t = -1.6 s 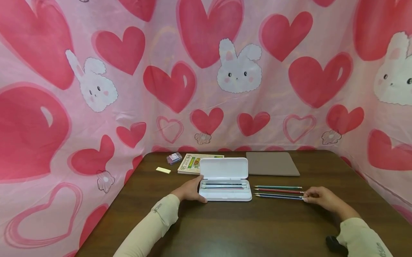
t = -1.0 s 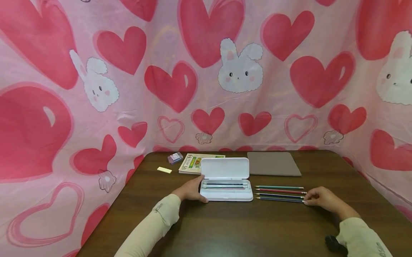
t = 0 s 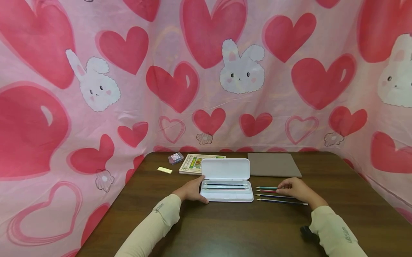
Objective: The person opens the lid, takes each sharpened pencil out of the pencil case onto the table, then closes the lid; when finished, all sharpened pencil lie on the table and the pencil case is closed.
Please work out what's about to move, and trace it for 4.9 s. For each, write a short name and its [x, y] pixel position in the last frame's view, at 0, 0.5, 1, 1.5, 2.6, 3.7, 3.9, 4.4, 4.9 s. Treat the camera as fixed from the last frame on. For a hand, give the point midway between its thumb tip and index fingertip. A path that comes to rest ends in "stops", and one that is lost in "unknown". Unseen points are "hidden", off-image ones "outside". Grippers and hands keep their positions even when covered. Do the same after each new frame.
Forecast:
teal pencil: [227, 188] [227, 188] [227, 188] [227, 188] [227, 188] [250, 186] [254, 187] [268, 192] [281, 201]
right hand: [279, 193] [262, 188] [250, 189] [247, 191] [248, 190] [273, 190] [277, 192] [293, 198] [309, 209]

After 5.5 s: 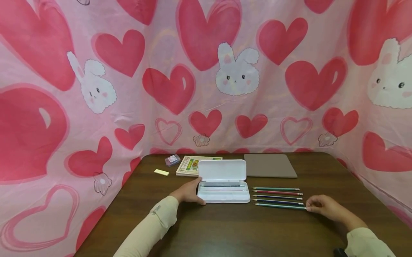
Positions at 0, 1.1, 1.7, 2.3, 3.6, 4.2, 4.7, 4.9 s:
right hand: [310, 212] [291, 201] [267, 191] [250, 189] [242, 192] stops

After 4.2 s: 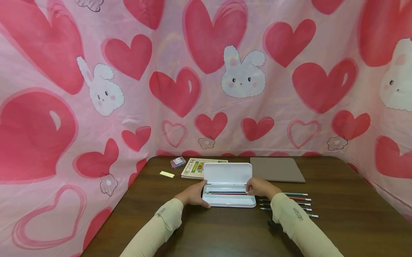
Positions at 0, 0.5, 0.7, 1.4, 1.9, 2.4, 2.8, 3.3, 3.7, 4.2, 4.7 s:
blue pencil: [229, 192] [229, 191] [230, 191] [239, 190] [258, 191] [271, 195] [280, 201] [284, 209] [286, 214] [286, 215] [279, 215]
right hand: [249, 196] [249, 195] [249, 194] [261, 194] [281, 195] [294, 200] [306, 208] [314, 217] [316, 222] [317, 225] [307, 218]

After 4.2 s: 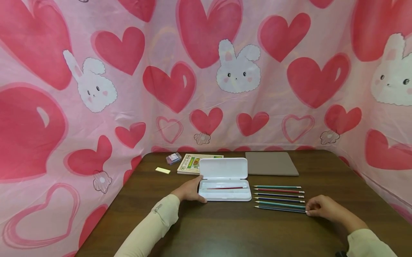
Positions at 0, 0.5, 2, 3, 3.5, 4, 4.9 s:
red pencil: [227, 188] [227, 188] [227, 188] [227, 186] [229, 183] [240, 183] [271, 193]
right hand: [310, 217] [301, 211] [245, 188] [245, 189] [248, 186] [263, 187] [295, 200]

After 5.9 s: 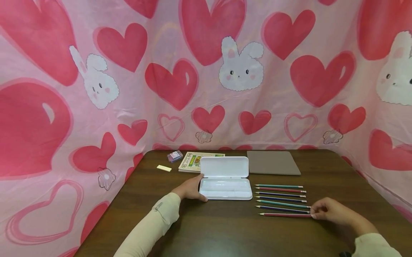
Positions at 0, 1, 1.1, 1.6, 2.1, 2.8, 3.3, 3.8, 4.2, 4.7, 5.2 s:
red pencil: [286, 215] [268, 213] stops
right hand: [315, 219] [300, 212] [294, 209] [266, 192] [246, 186] [246, 193] [246, 192] [244, 193] [246, 191] stops

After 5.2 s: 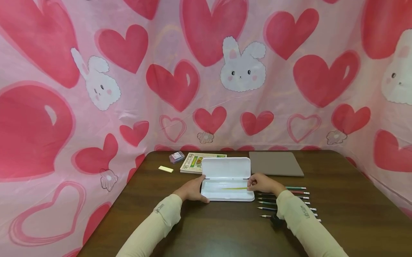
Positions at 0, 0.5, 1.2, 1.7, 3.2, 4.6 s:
yellow pencil: [231, 188] [232, 184] [258, 191] [276, 207] [291, 223] [291, 225]
right hand: [249, 191] [254, 187] [283, 195] [304, 211] [319, 230] [279, 192]

